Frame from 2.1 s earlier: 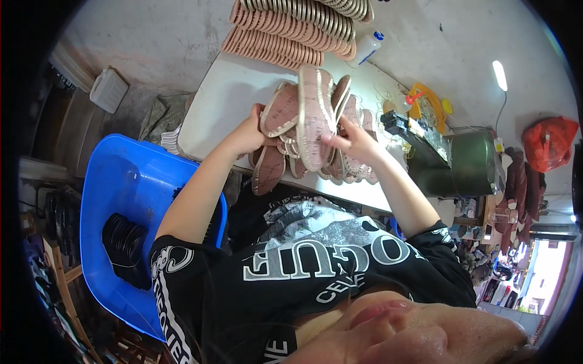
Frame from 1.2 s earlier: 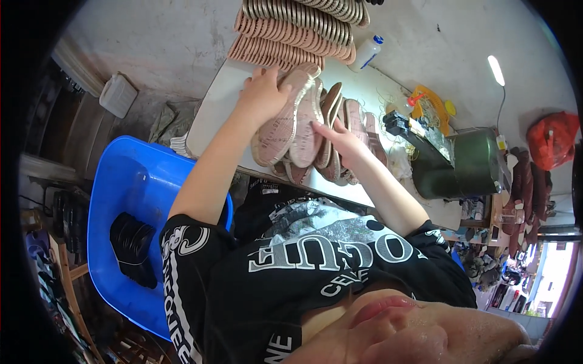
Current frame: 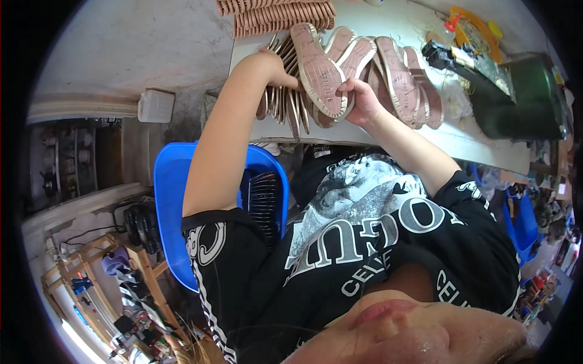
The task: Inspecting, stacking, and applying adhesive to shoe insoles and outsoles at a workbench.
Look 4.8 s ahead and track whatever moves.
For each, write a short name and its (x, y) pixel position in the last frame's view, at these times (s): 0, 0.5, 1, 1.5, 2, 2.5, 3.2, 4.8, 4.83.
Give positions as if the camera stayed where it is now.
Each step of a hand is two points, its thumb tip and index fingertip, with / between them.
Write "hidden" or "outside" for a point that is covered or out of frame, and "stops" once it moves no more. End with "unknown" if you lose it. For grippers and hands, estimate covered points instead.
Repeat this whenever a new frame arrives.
stack of gold-edged insoles: (282, 89) (283, 86) (287, 84) (307, 102) (301, 101) (321, 96) (317, 98) (318, 82) (318, 83)
bunch of pink gold-edged insoles: (328, 75) (349, 67) (314, 89) hidden hidden hidden hidden hidden hidden
left hand: (298, 92)/(271, 70) (296, 87)/(271, 74) (286, 63)/(265, 71) (285, 94)/(278, 90) (287, 88)/(260, 89) (278, 83)/(262, 93) (281, 80)/(263, 87) (354, 136)/(347, 120) (355, 134)/(348, 119)
right hand: (343, 87)/(323, 79) (350, 92)/(337, 84) (308, 77)/(313, 87) (317, 85)/(330, 91) (306, 120)/(335, 83) (288, 143)/(288, 97) (343, 111)/(352, 77) (382, 108)/(396, 91) (379, 110)/(393, 92)

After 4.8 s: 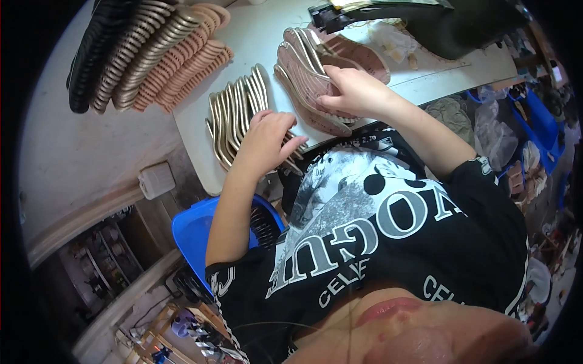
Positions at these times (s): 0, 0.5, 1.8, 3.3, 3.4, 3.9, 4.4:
stack of gold-edged insoles: (246, 116) (246, 122) (265, 116) (265, 116) (266, 117) (280, 117) (285, 119)
bunch of pink gold-edged insoles: (308, 77) (302, 92) hidden hidden hidden hidden hidden
bunch of pink gold-edged insoles: (360, 58) (360, 58) (335, 64) (329, 72) (329, 69) hidden hidden
left hand: (304, 140)/(291, 129) (279, 110)/(277, 104) (325, 94)/(315, 90) (318, 93)/(302, 68) (318, 93)/(303, 68) (220, 126)/(204, 127) (241, 136)/(238, 127)
right hand: (314, 105)/(323, 75) (308, 117)/(311, 86) (359, 61)/(367, 45) (346, 67)/(329, 72) (339, 65)/(327, 64) (329, 111)/(328, 96) (311, 85)/(315, 92)

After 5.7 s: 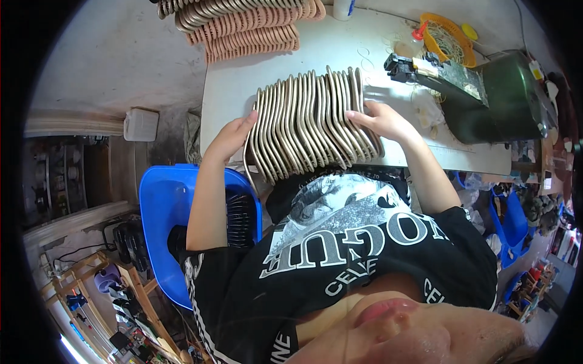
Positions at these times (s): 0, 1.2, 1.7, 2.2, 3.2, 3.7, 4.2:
stack of gold-edged insoles: (310, 123) (318, 129) (322, 124) (303, 131) (303, 121) (309, 126) (303, 133)
left hand: (258, 115)/(257, 126) (312, 122)/(307, 88) (241, 126)/(225, 118) (259, 139)/(249, 128) (251, 160)/(216, 123) (266, 152)/(239, 120) (274, 141)/(242, 122)
right hand: (344, 116)/(359, 118) (322, 126)/(340, 84) (371, 121)/(382, 107) (340, 118)/(344, 105) (366, 154)/(363, 99) (363, 142)/(362, 105) (338, 130)/(352, 106)

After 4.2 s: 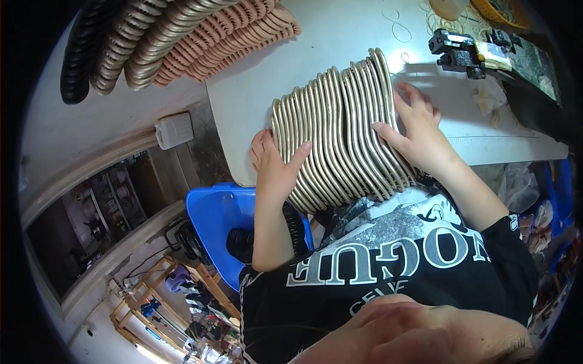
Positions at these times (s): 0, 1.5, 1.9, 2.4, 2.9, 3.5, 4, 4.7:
stack of gold-edged insoles: (339, 135) (351, 126) (339, 135) (347, 140) (355, 136) (351, 130) stops
single pink gold-edged insole: hidden hidden (368, 114) (337, 80) (319, 41) (334, 51) stops
left hand: (307, 147)/(267, 129) (336, 121)/(283, 90) (335, 116)/(284, 89) (329, 118)/(288, 88) (331, 115)/(287, 88) (332, 126)/(273, 89) (326, 136)/(276, 94) (327, 133)/(274, 92)
right hand: (381, 128)/(394, 90) (363, 162)/(362, 140) (390, 142)/(396, 139) (358, 102)/(368, 61) (351, 83)/(350, 47) (349, 140)/(354, 135) (351, 143)/(360, 135) (337, 136)/(349, 135)

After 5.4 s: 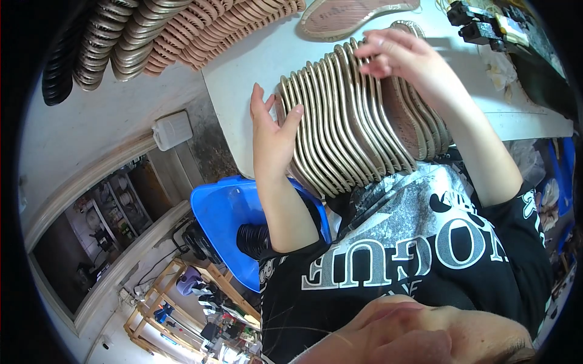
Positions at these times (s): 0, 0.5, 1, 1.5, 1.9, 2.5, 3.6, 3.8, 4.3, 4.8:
stack of gold-edged insoles: (357, 114) (359, 112) (358, 111) (361, 114) (362, 115) (352, 113) (449, 136) (448, 126) (447, 114) (436, 96)
left hand: (300, 107)/(262, 88) (298, 99)/(280, 84) (286, 109)/(272, 85) (273, 87)/(270, 68) (282, 100)/(283, 92) (288, 101)/(274, 108) (352, 168)/(287, 61) (355, 175)/(283, 66) (370, 212)/(284, 85) (376, 198)/(276, 98)
right hand: (377, 42)/(365, 36) (327, 122)/(312, 85) (327, 130)/(316, 85) (324, 128)/(312, 83) (394, 130)/(389, 82) (396, 92)/(399, 95) (491, 154)/(449, 72) (465, 143)/(436, 73) (411, 119)/(397, 69) (401, 107)/(392, 65)

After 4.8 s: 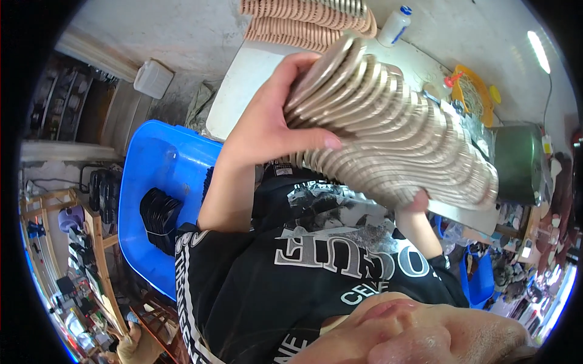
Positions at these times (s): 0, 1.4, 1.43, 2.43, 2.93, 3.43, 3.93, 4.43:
stack of gold-edged insoles: (383, 136) (315, 153) (316, 153) (313, 156) (310, 151) (292, 147) (287, 149) (266, 119)
thin rubber band: hidden (375, 111) (375, 111) (349, 103) (332, 105) (318, 107) (308, 149) (274, 89)
left hand: (333, 139)/(320, 61) (328, 129)/(308, 109) (329, 129)/(309, 108) (335, 97)/(339, 90) (347, 96)/(333, 102) (309, 94)/(298, 102) (273, 106)/(273, 117) (229, 84)/(225, 81)
right hand: (350, 150)/(359, 126) (376, 152)/(365, 160) (378, 143)/(372, 147) (343, 109)/(352, 107) (325, 116)/(330, 102) (316, 118)/(328, 106) (338, 193)/(343, 161) (309, 91)/(329, 81)

